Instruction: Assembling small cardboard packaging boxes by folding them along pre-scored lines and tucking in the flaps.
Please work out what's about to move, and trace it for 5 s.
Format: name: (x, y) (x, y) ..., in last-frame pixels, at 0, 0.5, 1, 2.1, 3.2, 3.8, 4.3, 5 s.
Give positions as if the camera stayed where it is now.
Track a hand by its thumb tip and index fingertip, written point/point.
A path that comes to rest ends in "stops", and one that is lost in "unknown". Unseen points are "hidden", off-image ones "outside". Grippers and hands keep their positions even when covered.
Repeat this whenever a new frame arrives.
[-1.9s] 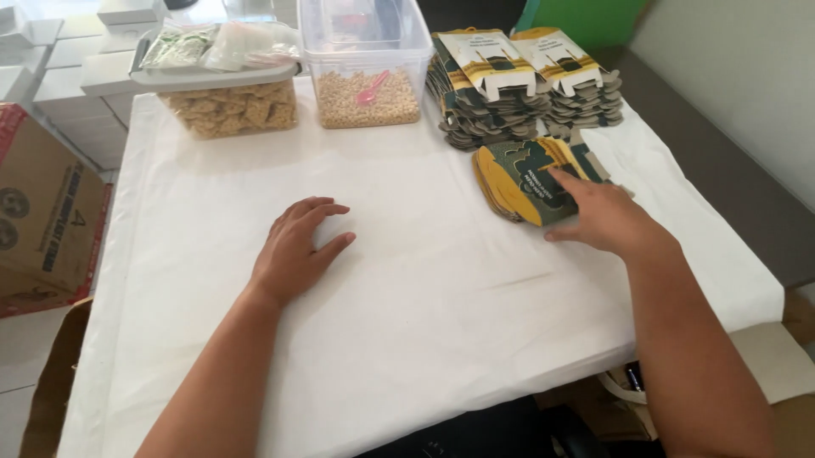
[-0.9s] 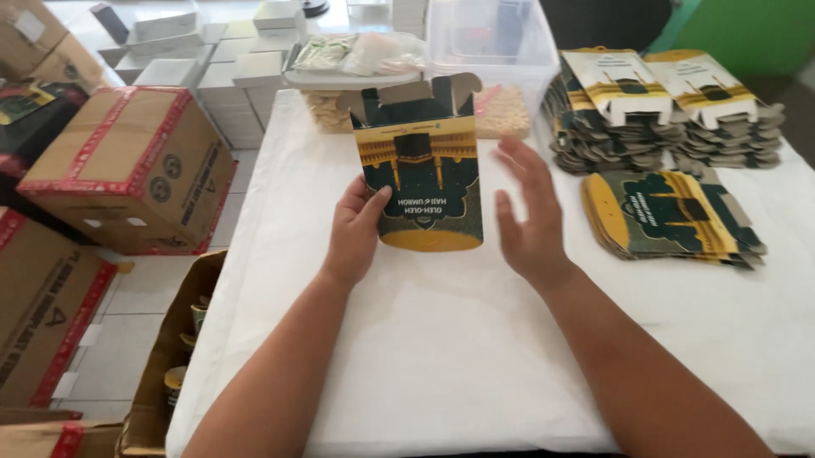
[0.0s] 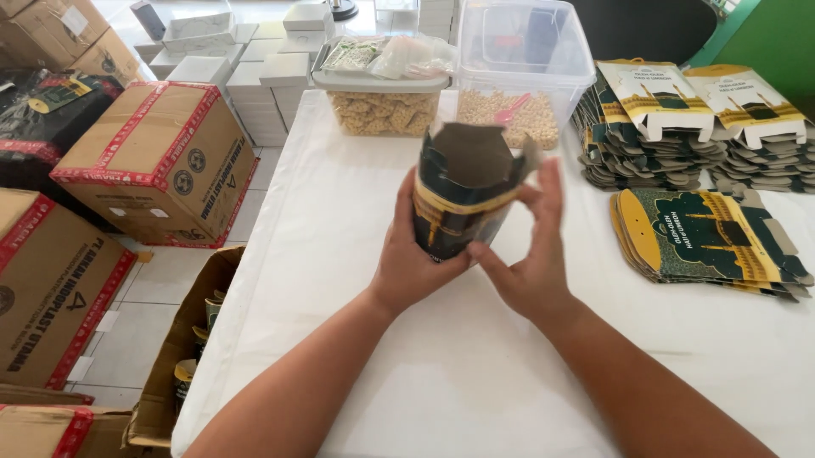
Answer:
green and gold cardboard gift box: (466, 197) (483, 229) (473, 235) (472, 240) (469, 235) (491, 223) (473, 222) (469, 224)
left hand: (479, 256)/(416, 164) (471, 265)/(456, 233) (443, 234)/(452, 222) (471, 272)/(478, 245) (458, 284)/(440, 205) (465, 252)/(463, 205) (487, 282)/(505, 264) (477, 275)/(472, 263)
right hand: (473, 247)/(538, 171) (498, 239)/(506, 193) (522, 230)/(509, 208) (484, 272)/(498, 241) (467, 297)/(493, 243) (544, 219)/(535, 195) (494, 290)/(488, 260) (488, 266)/(477, 257)

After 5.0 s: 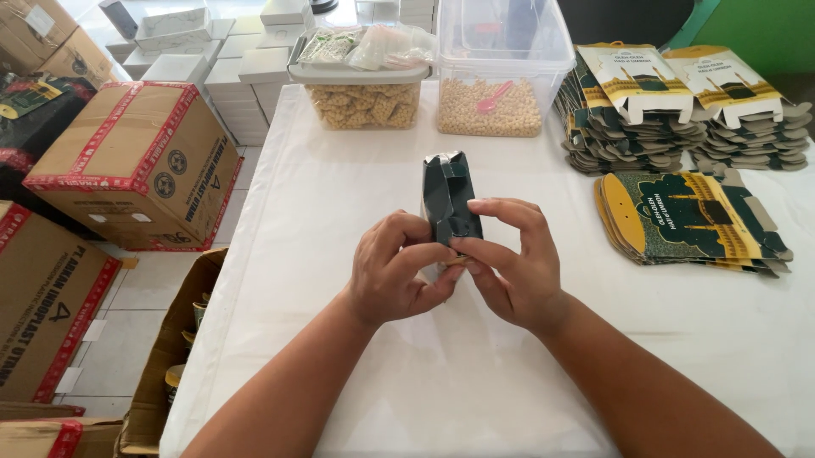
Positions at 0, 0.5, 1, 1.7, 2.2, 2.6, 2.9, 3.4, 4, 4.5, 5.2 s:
green and gold cardboard gift box: (448, 214) (448, 213) (458, 198) (463, 200) (466, 205) (467, 205) (466, 207) (457, 213) (447, 212) stops
left hand: (459, 265)/(453, 253) (455, 260)/(447, 249) (451, 231)/(418, 191) (439, 221)/(425, 190) (454, 235)/(451, 201) (460, 240)/(453, 205) (460, 238)/(451, 207) (453, 236)/(454, 204) (449, 231)/(450, 218) (455, 239)/(455, 225) (457, 240)/(451, 230)
right hand: (470, 255)/(458, 247) (471, 257)/(461, 245) (451, 303)/(446, 228) (485, 220)/(490, 204) (464, 222)/(463, 209) (466, 220)/(471, 226) (467, 219)/(475, 231) (460, 229)/(464, 213) (471, 232)/(465, 206) (463, 231)/(458, 213) (462, 235)/(453, 217)

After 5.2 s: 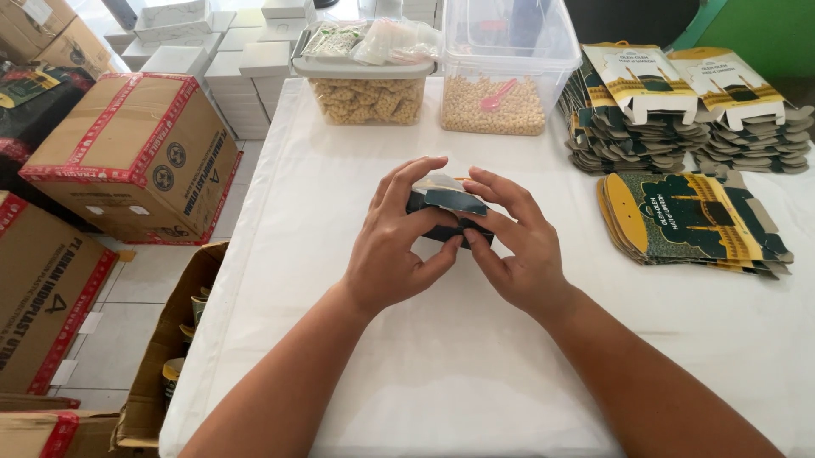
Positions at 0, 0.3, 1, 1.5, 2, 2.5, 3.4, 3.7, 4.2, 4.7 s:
green and gold cardboard gift box: (450, 210) (434, 203) (441, 198) (445, 194) (461, 202) (469, 211) (465, 202) (454, 195) (449, 197) (462, 216)
left hand: (462, 236)/(457, 226) (436, 213)/(433, 215) (433, 212)/(438, 182) (431, 212)/(404, 169) (449, 223)/(433, 188) (465, 242)/(466, 216) (455, 228)/(440, 207) (437, 208)/(409, 174) (456, 251)/(408, 155) (479, 274)/(458, 191)
right hand: (467, 230)/(459, 212) (461, 234)/(463, 199) (473, 221)/(476, 189) (480, 216)/(487, 185) (478, 225)/(490, 198) (470, 222)/(472, 210) (505, 215)/(495, 184) (489, 217)/(501, 179) (486, 230)/(474, 205) (492, 245)/(475, 227)

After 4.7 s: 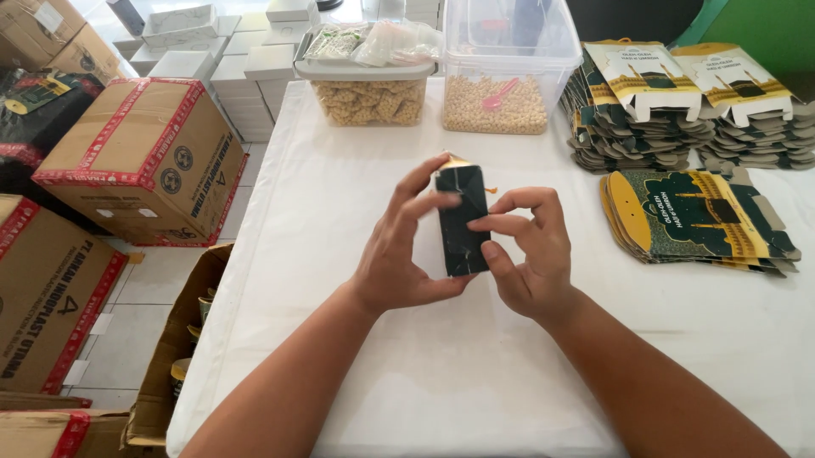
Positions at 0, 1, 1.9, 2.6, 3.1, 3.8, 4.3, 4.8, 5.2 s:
green and gold cardboard gift box: (462, 216) (469, 209) (472, 213) (459, 219) (464, 226) (465, 206) (469, 148) (443, 205) (440, 206)
left hand: (480, 274)/(458, 191) (474, 264)/(459, 217) (483, 267)/(463, 211) (446, 239)/(436, 186) (467, 278)/(442, 219) (453, 222)/(456, 196) (387, 175)/(351, 142) (461, 227)/(393, 141) (474, 246)/(391, 144)
right hand: (493, 244)/(476, 227) (467, 234)/(497, 170) (485, 221)/(498, 169) (463, 244)/(489, 177) (459, 262)/(491, 215) (465, 231)/(513, 169) (485, 207)/(519, 163) (487, 204)/(491, 175) (495, 199)/(477, 185)

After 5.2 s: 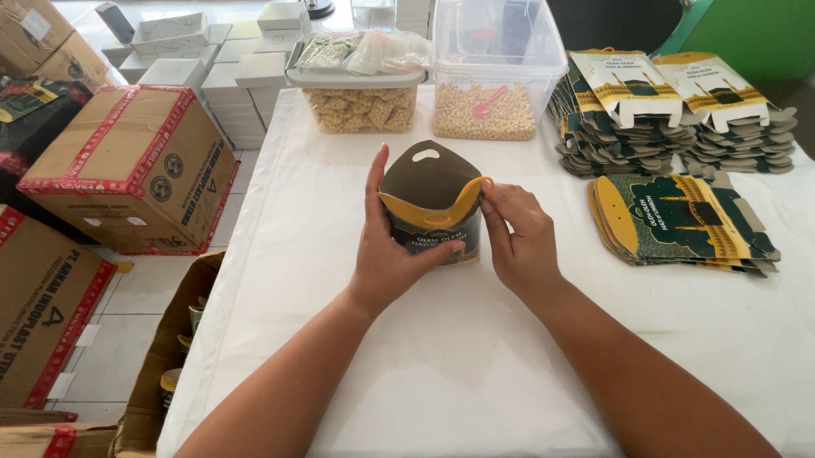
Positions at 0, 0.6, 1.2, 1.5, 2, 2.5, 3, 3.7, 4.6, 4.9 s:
green and gold cardboard gift box: (433, 210) (454, 219) (457, 224) (454, 228) (446, 224) (449, 223) (449, 222) (447, 235) (454, 232) (452, 209)
left hand: (467, 249)/(384, 150) (444, 243)/(443, 173) (473, 268)/(420, 167) (421, 221)/(419, 178) (419, 215)/(401, 202) (427, 212)/(415, 201) (427, 210)/(414, 182) (430, 215)/(423, 217) (425, 211)/(412, 203) (425, 213)/(393, 145)
right hand: (487, 203)/(469, 189) (504, 229)/(482, 206) (514, 220)/(491, 189) (497, 210)/(487, 196) (470, 227)/(468, 210) (478, 216)/(488, 191) (475, 220)/(507, 171) (451, 233)/(446, 203) (503, 208)/(501, 196) (485, 200)/(510, 145)

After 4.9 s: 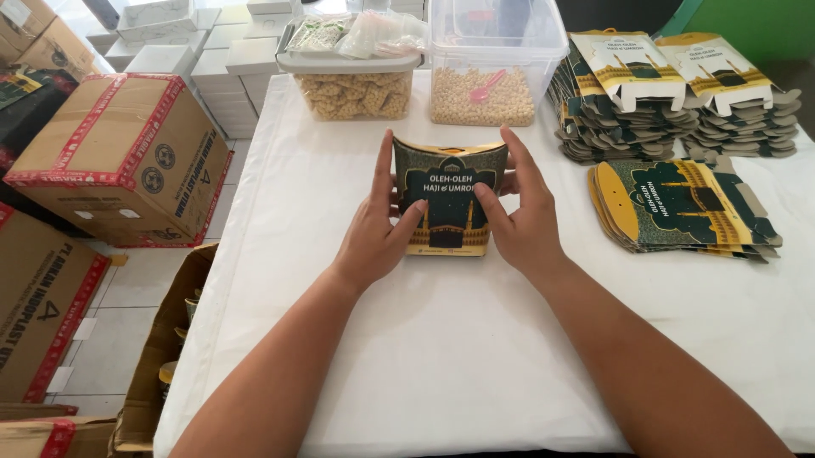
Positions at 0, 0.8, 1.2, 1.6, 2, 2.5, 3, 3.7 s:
green and gold cardboard gift box: (448, 198) (407, 210) (122, 235) (101, 370) (170, 355) hidden hidden hidden
green and gold cardboard gift box: (681, 204) (681, 204) (681, 204) (681, 204) (681, 204) (681, 204) (663, 197) (452, 185)
left hand: (421, 203)/(387, 133) (400, 253)/(384, 209) (102, 277)/(80, 263) (72, 402)/(58, 390) (105, 341)/(121, 325) (455, 219)/(452, 189) (459, 232)/(456, 215) (377, 181)/(389, 177)
right hand: (482, 188)/(508, 131) (432, 230)/(423, 207) (453, 238)/(435, 227) (452, 238)/(437, 225) (445, 244)/(432, 226) (520, 190)/(535, 160) (686, 247)/(700, 201) (497, 173)/(496, 190)

